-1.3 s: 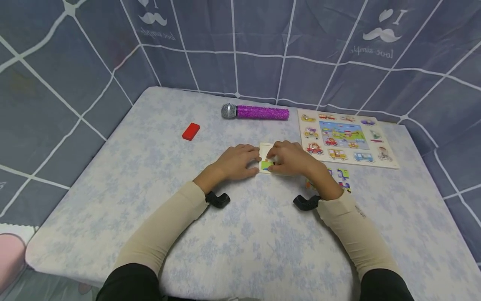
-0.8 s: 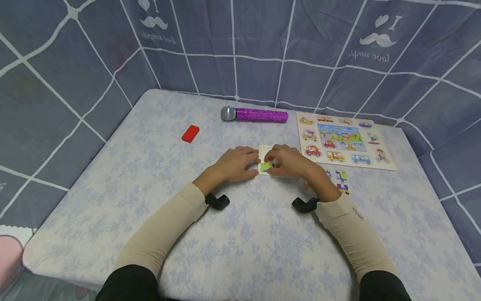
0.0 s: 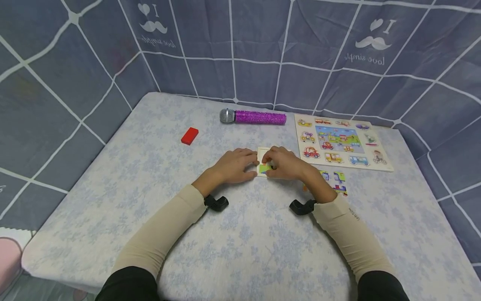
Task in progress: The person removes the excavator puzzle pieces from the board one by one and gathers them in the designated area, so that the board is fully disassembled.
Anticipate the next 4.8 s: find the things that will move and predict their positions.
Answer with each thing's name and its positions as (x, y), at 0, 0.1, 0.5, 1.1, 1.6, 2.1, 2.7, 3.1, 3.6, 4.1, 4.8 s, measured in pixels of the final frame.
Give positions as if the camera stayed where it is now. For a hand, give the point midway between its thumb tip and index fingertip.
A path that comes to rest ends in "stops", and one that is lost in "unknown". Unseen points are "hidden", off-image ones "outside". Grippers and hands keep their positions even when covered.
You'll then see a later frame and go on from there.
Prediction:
green and blue corner puzzle piece: (264, 168) (264, 168) (264, 168) (264, 168) (264, 168) (263, 167) (264, 165) (286, 154) (311, 196) (310, 199) (309, 201)
right hand: (262, 169) (262, 169) (262, 168) (261, 167) (262, 167) (260, 165) (264, 162) (290, 154) (314, 196) (312, 201) (312, 202)

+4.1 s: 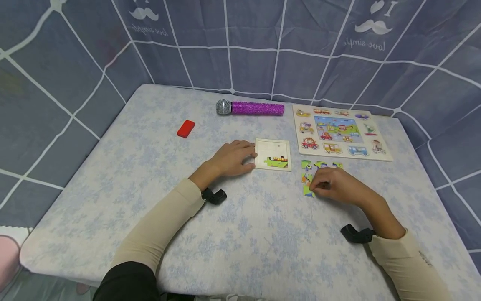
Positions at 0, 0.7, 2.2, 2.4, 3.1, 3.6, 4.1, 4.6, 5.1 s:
green edge puzzle piece: (272, 163) (272, 163) (272, 163) (271, 162) (272, 162) (271, 162) (271, 162) (305, 161) (326, 194)
right hand: (311, 193) (311, 194) (274, 163) (268, 162) (271, 165) (272, 161) (272, 159) (308, 166) (330, 197)

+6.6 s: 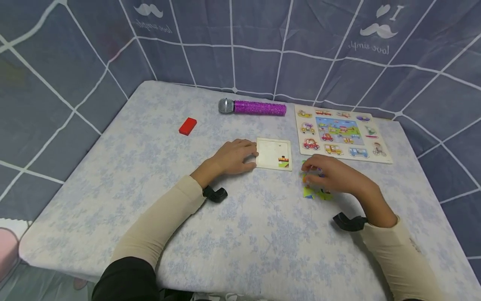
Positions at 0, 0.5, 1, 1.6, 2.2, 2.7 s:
green and red corner puzzle piece: (283, 162) (283, 162) (284, 162) (284, 162) (298, 158) (341, 189)
right hand: (302, 175) (282, 165) (282, 164) (283, 164) (299, 160) (342, 191)

